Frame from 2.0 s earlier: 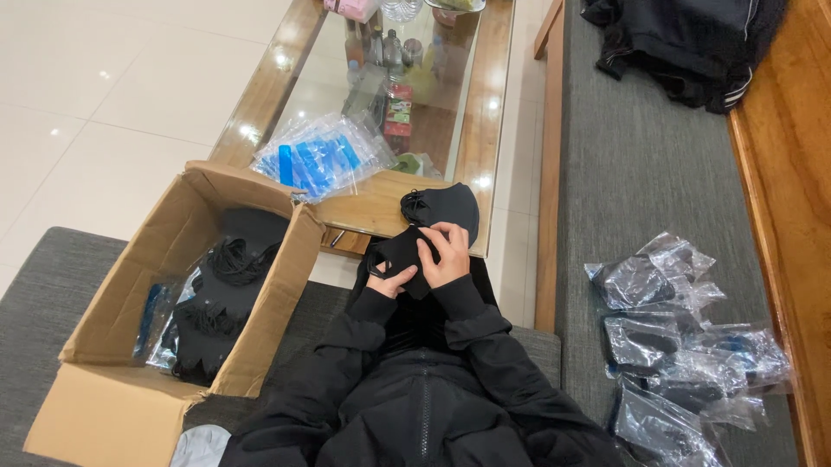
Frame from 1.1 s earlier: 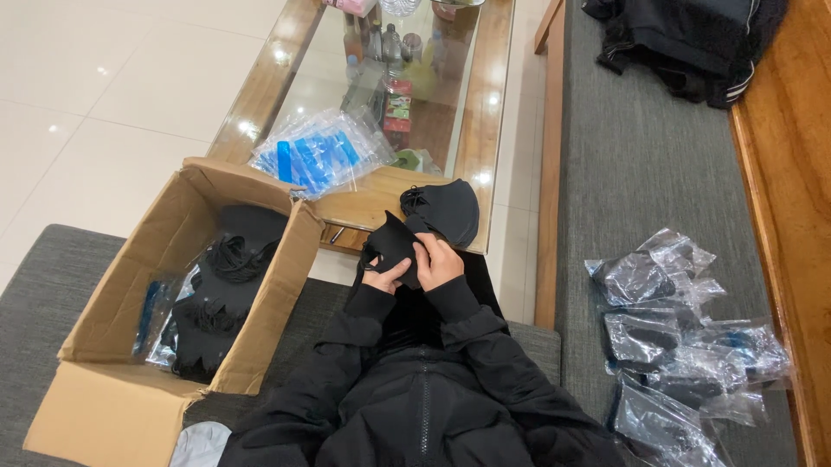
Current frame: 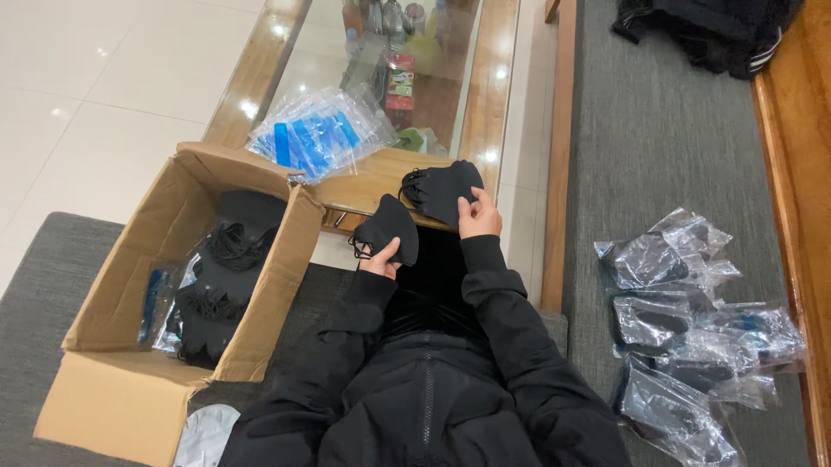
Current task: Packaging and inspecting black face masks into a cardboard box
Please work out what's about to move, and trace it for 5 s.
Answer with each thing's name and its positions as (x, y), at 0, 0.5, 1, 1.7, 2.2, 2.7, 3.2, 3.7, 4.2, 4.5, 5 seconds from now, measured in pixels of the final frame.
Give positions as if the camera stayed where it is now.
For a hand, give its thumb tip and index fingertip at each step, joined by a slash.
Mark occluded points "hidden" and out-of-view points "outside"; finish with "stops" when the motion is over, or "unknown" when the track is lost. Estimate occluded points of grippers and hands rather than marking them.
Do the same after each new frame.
small bunch of black face masks: (388, 230) (388, 226) (403, 236) (421, 232) (417, 237) (402, 233) (400, 229) (401, 227) (409, 230) (412, 232) (413, 238)
black face mask: hidden hidden hidden hidden hidden (410, 224) (439, 190) (452, 193) (457, 185) stops
left hand: (399, 236)/(384, 231) (401, 234)/(388, 228) (421, 240)/(403, 235) (425, 245)/(426, 233) (429, 248)/(429, 237) (415, 241)/(419, 238) (415, 235)/(407, 229) (413, 234)/(405, 225) (423, 239)/(415, 235) (426, 238)/(417, 240) (436, 240)/(428, 244)
right hand: (462, 200)/(470, 192) (468, 192)/(477, 182) (470, 199)/(484, 183) (437, 230)/(446, 204) (437, 220)/(435, 200) (427, 236)/(423, 226) (464, 201)/(469, 196) (476, 206)/(485, 197) (450, 206)/(453, 195) (432, 226)/(435, 202) (430, 222)/(429, 210)

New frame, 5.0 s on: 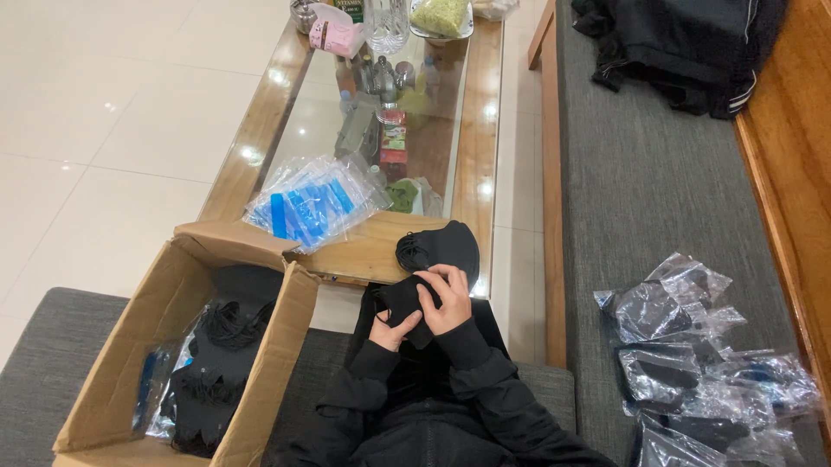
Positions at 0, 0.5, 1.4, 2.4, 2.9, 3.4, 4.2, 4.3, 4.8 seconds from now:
small bunch of black face masks: (403, 302) (387, 298) (382, 288) (389, 288) (391, 288) (401, 294) (401, 302) (399, 302) (386, 293)
black face mask: hidden (397, 289) (431, 248) (439, 251) stops
left hand: (425, 303)/(417, 307) (406, 299)/(401, 303) (395, 298)/(386, 303) (403, 299)/(394, 295) (404, 300)/(396, 301) (418, 301)/(410, 303) (421, 310)/(415, 310) (419, 312)/(413, 312) (404, 297)/(397, 297)
right hand: (418, 285)/(417, 274) (409, 296)/(407, 290) (453, 265)/(457, 259) (461, 264)/(472, 246) (451, 266)/(459, 251) (413, 290)/(420, 261) (415, 285)/(411, 277) (412, 287)/(410, 282) (407, 297)/(405, 291)

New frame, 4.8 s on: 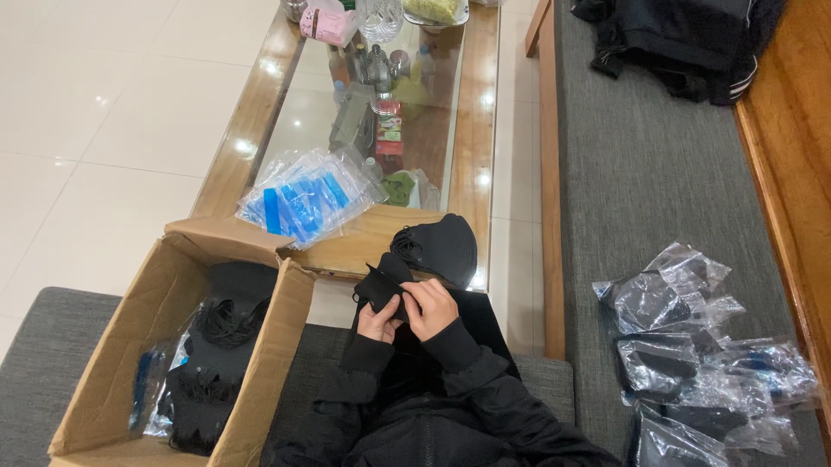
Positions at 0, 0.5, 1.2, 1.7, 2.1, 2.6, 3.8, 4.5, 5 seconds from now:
small bunch of black face masks: (382, 288) (387, 297) (377, 284) (382, 284) (381, 285) (386, 288) (387, 283) (421, 245) (437, 244)
black face mask: (392, 278) (400, 266) (432, 243) (434, 243) (434, 244) (438, 244) (438, 244) hidden hidden
left hand: (400, 292)/(394, 292) (406, 298)/(397, 290) (387, 294)/(379, 289) (392, 293)/(375, 297) (390, 296)/(374, 307) (399, 300)/(383, 307) (394, 295)/(386, 290) stops
right hand: (403, 292)/(400, 286) (426, 266)/(427, 258) (453, 251)/(457, 249) (455, 255)/(463, 241) (454, 255)/(458, 241) (429, 263)/(431, 253) (403, 292)/(405, 284) (444, 253)/(450, 248) (460, 254)/(470, 251)

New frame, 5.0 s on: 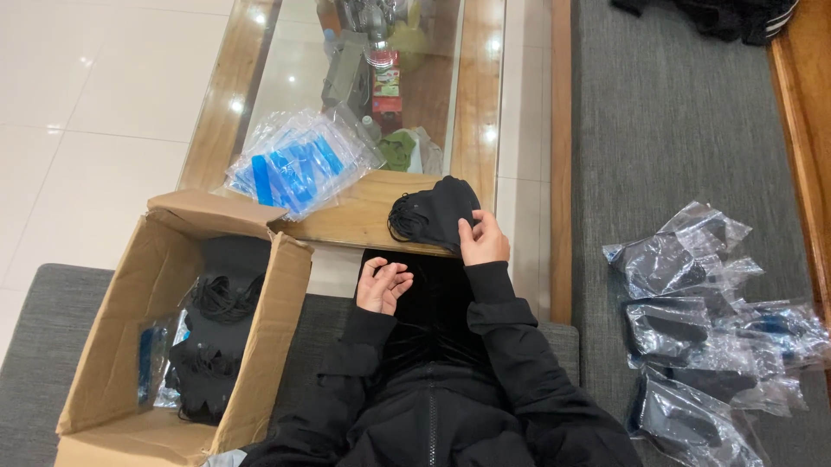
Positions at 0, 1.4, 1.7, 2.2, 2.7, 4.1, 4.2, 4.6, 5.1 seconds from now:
left hand: (393, 266)/(384, 263) (418, 215)/(396, 162) (429, 224)/(429, 177) (439, 227)/(437, 196) (435, 237)/(432, 187) (432, 230)/(439, 186) (437, 235)/(440, 186) (429, 237)/(437, 189) (421, 220)/(380, 198)
right hand: (461, 222)/(472, 218) (428, 226)/(448, 206) (435, 228)/(451, 200) (449, 227)/(456, 204) (449, 224)/(454, 202) (450, 233)/(456, 207) (450, 232)/(457, 205) (448, 231)/(455, 211) (438, 234)/(443, 214)

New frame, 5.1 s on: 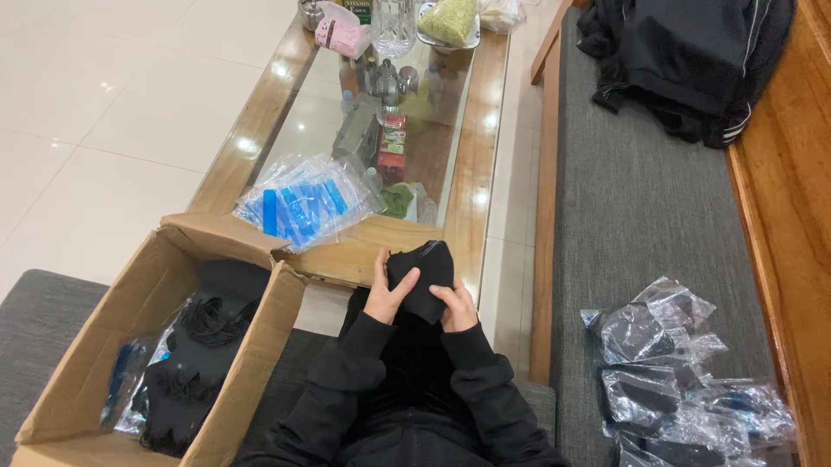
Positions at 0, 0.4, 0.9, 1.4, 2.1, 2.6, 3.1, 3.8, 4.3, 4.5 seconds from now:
stack of black face masks: (422, 278) (415, 285) (427, 283) (432, 283) (430, 284) (411, 283) (360, 289) (336, 277) (488, 274) (497, 272)
clear plastic bag with blue stripes: hidden hidden hidden hidden (300, 204) (304, 209) (303, 202) (251, 118) (394, 239) (396, 243)
left hand: (416, 271)/(379, 247) (407, 271)/(407, 265) (409, 262)/(387, 243) (378, 265)/(355, 239) (359, 221)/(330, 204) (322, 210)/(323, 198) (321, 191)/(325, 197) (276, 129)/(281, 118) (408, 269)/(406, 258) (424, 275)/(421, 264)
right hand: (431, 287)/(437, 268) (419, 291)/(437, 265) (436, 286)/(444, 280) (436, 283)/(445, 278) (444, 287)/(451, 281) (415, 288)/(424, 273) (359, 289)/(353, 241) (340, 264)/(339, 224) (500, 277)/(508, 257) (507, 276)/(523, 255)

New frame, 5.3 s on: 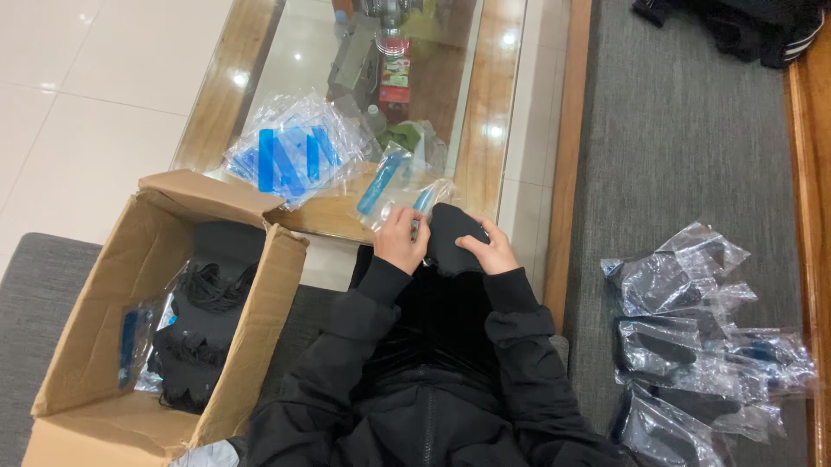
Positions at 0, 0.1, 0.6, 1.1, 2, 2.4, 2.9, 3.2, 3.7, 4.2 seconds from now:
stack of black face masks: (456, 239) (453, 240) (462, 228) (455, 240) (423, 233) (433, 257) (417, 261) (414, 244) (435, 242) (443, 250)
clear plastic bag with blue stripes: (404, 192) (405, 193) (415, 207) (423, 216) (425, 230) (433, 257) (414, 259) (414, 241) (436, 235) (448, 241)
left hand: (422, 221)/(420, 224) (424, 222)/(423, 225) (446, 234)/(442, 233) (413, 238)/(373, 207) (443, 270)/(437, 249) (408, 269)/(398, 223) (398, 251)/(403, 241) (401, 242)/(417, 233) (434, 249)/(429, 209) (427, 232)/(430, 220)
right hand: (454, 241)/(463, 216) (452, 243)/(458, 218) (461, 224)/(472, 201) (461, 231)/(474, 216) (445, 245)/(453, 226) (442, 259)/(451, 228) (470, 233)/(479, 217) (412, 267)/(450, 221) (441, 250)/(461, 205) (450, 244)/(458, 228)

